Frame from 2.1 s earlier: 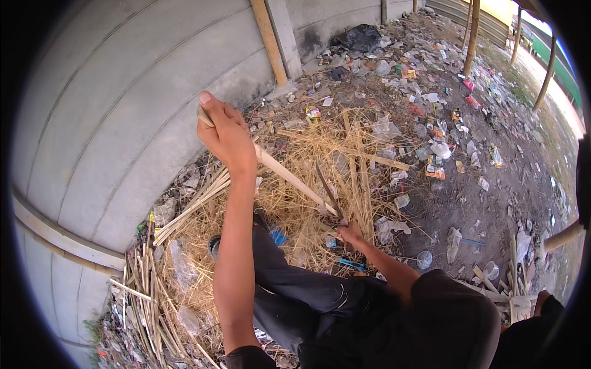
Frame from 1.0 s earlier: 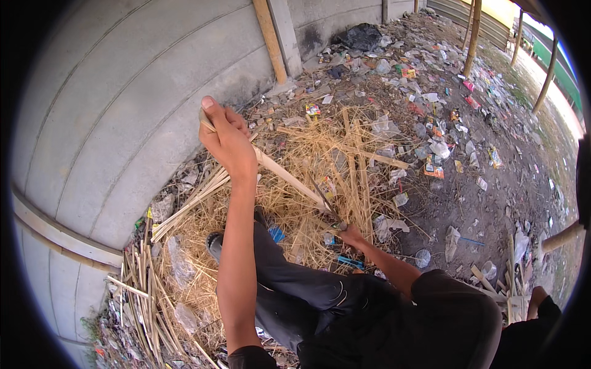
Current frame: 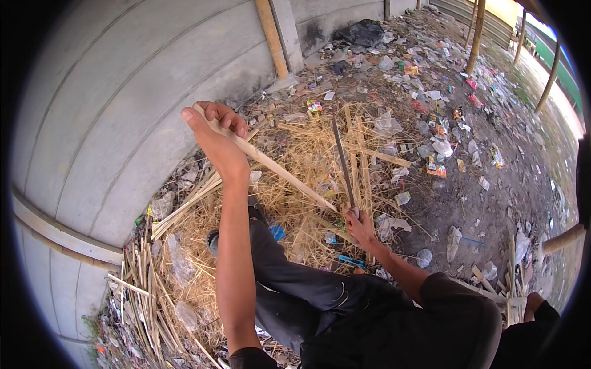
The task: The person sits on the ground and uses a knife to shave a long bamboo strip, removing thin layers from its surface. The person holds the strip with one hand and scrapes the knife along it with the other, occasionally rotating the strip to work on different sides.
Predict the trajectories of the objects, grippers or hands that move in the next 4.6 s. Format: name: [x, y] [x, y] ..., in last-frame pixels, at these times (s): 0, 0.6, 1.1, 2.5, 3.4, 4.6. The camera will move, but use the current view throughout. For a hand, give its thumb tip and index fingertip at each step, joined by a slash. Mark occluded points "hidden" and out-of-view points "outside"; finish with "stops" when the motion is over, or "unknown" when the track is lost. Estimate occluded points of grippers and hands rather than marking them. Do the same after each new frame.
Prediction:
long bamboo strip: [269, 162] [276, 161] [278, 165] [281, 168] [296, 161] [285, 161]
machete: [344, 169] [327, 159] [327, 163] [337, 175] [357, 194] [357, 200]
left hand: [179, 110]/[215, 118] [189, 103]/[224, 115] [198, 108]/[230, 122] [198, 116]/[231, 135] [217, 106]/[247, 125] [208, 102]/[238, 120]
right hand: [347, 208]/[352, 223] [329, 213]/[334, 222] [334, 211]/[338, 218] [344, 218]/[343, 221] [352, 222]/[355, 224] [348, 228]/[351, 232]

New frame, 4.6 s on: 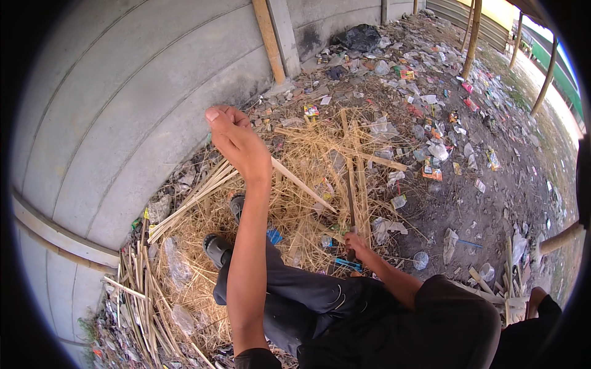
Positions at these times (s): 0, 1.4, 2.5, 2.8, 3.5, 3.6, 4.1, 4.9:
long bamboo strip: [279, 166] [289, 152] [286, 153] [287, 154] [290, 151] [286, 154] [280, 156] [278, 165]
machete: [351, 205] [344, 166] [341, 176] [332, 205] [336, 192] [329, 187] [351, 208] [328, 181]
left hand: [205, 109]/[233, 126] [249, 83]/[264, 106] [237, 80]/[250, 102] [241, 82]/[253, 101] [245, 74]/[257, 96] [243, 79]/[255, 100] [229, 89]/[243, 109] [213, 105]/[241, 126]
right hand: [343, 233]/[345, 236] [340, 217]/[344, 220] [348, 216]/[346, 223] [340, 235]/[342, 237] [342, 222]/[347, 222] [338, 214]/[342, 216] [355, 232]/[358, 235] [337, 218]/[342, 220]

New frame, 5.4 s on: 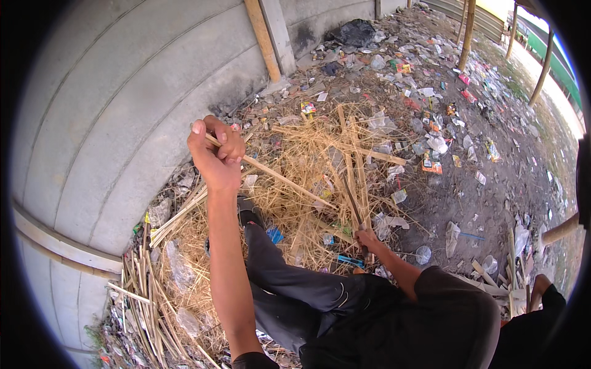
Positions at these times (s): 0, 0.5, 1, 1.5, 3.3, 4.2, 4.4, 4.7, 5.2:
long bamboo strip: [266, 170] [278, 169] [280, 175] [293, 195] [263, 164] [254, 170] [253, 175] [241, 198] [250, 206]
machete: [354, 205] [346, 207] [342, 183] [347, 172] [327, 191] [327, 178] [319, 200] [374, 230] [452, 240]
left hand: [192, 121]/[218, 140] [208, 113]/[234, 138] [211, 145]/[236, 161] [230, 194]/[248, 204] [196, 87]/[228, 108] [171, 117]/[204, 132] [171, 121]/[203, 138] [143, 166]/[172, 172] [136, 187]/[161, 195]
right hand: [354, 232]/[359, 234] [342, 234]/[344, 238] [340, 226]/[344, 228] [350, 220]/[353, 221] [339, 228]/[342, 230] [339, 221]/[343, 225] [335, 233]/[338, 234] [372, 248]/[376, 250] [440, 255]/[443, 260]

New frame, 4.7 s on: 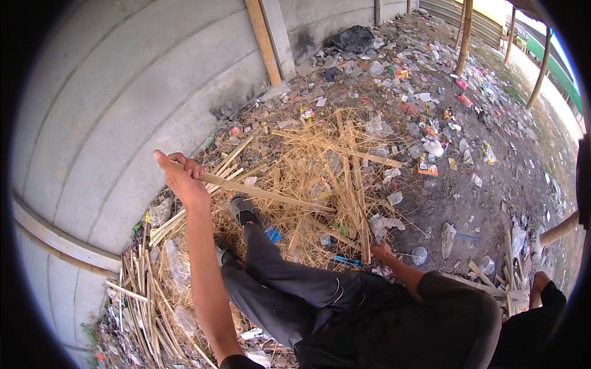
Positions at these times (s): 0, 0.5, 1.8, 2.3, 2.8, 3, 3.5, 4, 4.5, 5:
long bamboo strip: [246, 189] [254, 198] [249, 206] [245, 244] [283, 259] [288, 261] [295, 260] [303, 252] [288, 237] [270, 241]
machete: [374, 231] [451, 242] hidden hidden hidden hidden hidden hidden hidden hidden
blue utility knife: [347, 261] [347, 261] [347, 261] [348, 253] [368, 228] [371, 193] [352, 184] [361, 172] [379, 156] [379, 189]
left hand: [154, 153]/[181, 162] [145, 175]/[169, 183] [146, 191]/[169, 200] [130, 280]/[154, 287] outside outside outside [224, 317]/[208, 311] [285, 268]/[284, 274] [270, 280]/[277, 284]
right hand: [371, 248]/[375, 251] [439, 257]/[442, 262] [403, 259]/[402, 254] [353, 264]/[354, 261] [371, 230]/[369, 231] [371, 207]/[370, 206] [336, 192]/[346, 189] [341, 182]/[353, 179] [370, 170]/[372, 168] [379, 193]/[380, 193]

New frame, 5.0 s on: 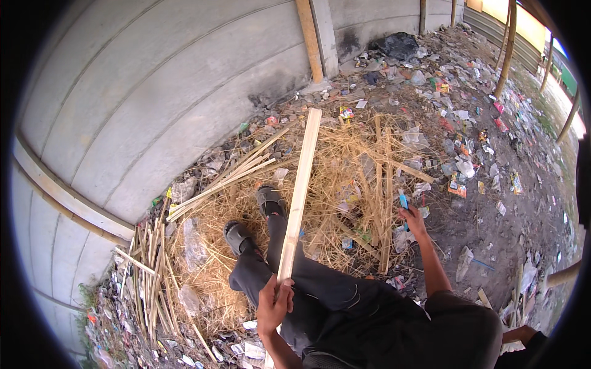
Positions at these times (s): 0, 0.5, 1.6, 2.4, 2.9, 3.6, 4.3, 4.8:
long bamboo strip: [291, 242] [307, 228] [291, 209] [267, 193] [274, 226] [273, 202] [284, 240] [272, 215]
blue utility knife: [404, 203] [364, 210] [299, 238] [279, 210] [308, 127] [285, 210] [332, 98] [304, 174]
left hand: [286, 281]/[291, 286] [301, 278]/[305, 282] [292, 281]/[295, 278] [283, 261]/[285, 260] [286, 281]/[294, 282] [279, 260]/[284, 267] [281, 292]/[294, 301] [270, 272]/[293, 282]
right hand: [402, 207]/[403, 207] [362, 217]/[359, 209] [304, 250]/[305, 226] [282, 219]/[284, 201] [305, 134]/[308, 126] [288, 217]/[287, 200] [325, 100]/[331, 98] [299, 187]/[302, 177]

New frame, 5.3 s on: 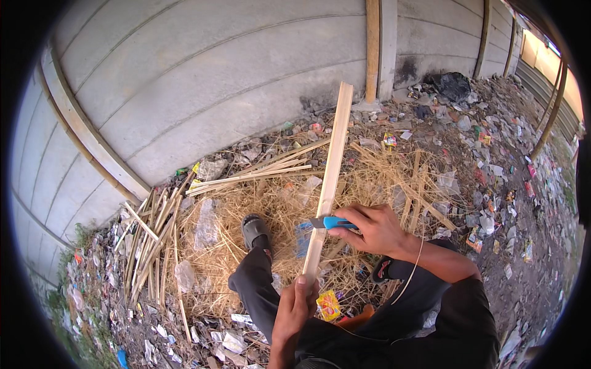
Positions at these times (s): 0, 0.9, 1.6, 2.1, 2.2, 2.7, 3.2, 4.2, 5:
long bamboo strip: [325, 208] [330, 221] [305, 248] [303, 227] [301, 225] [306, 208] [307, 220] [312, 258] [328, 238]
blue utility knife: [334, 222] [360, 171] [389, 197] [346, 165] [345, 170] [320, 236] [330, 209] [400, 123] [365, 170]
left hand: [299, 276]/[317, 290] [307, 281]/[315, 293] [282, 297]/[298, 311] [283, 284]/[303, 296] [283, 282]/[303, 293] [296, 276]/[306, 283] [308, 279]/[304, 287] [302, 311]/[296, 316] [322, 286]/[315, 287]
right hand: [333, 233]/[338, 217] [355, 176]/[360, 168] [386, 203]/[393, 199] [345, 174]/[343, 177] [343, 181]/[341, 178] [321, 245]/[323, 227] [328, 218]/[332, 203] [393, 124]/[399, 123] [343, 186]/[345, 181]

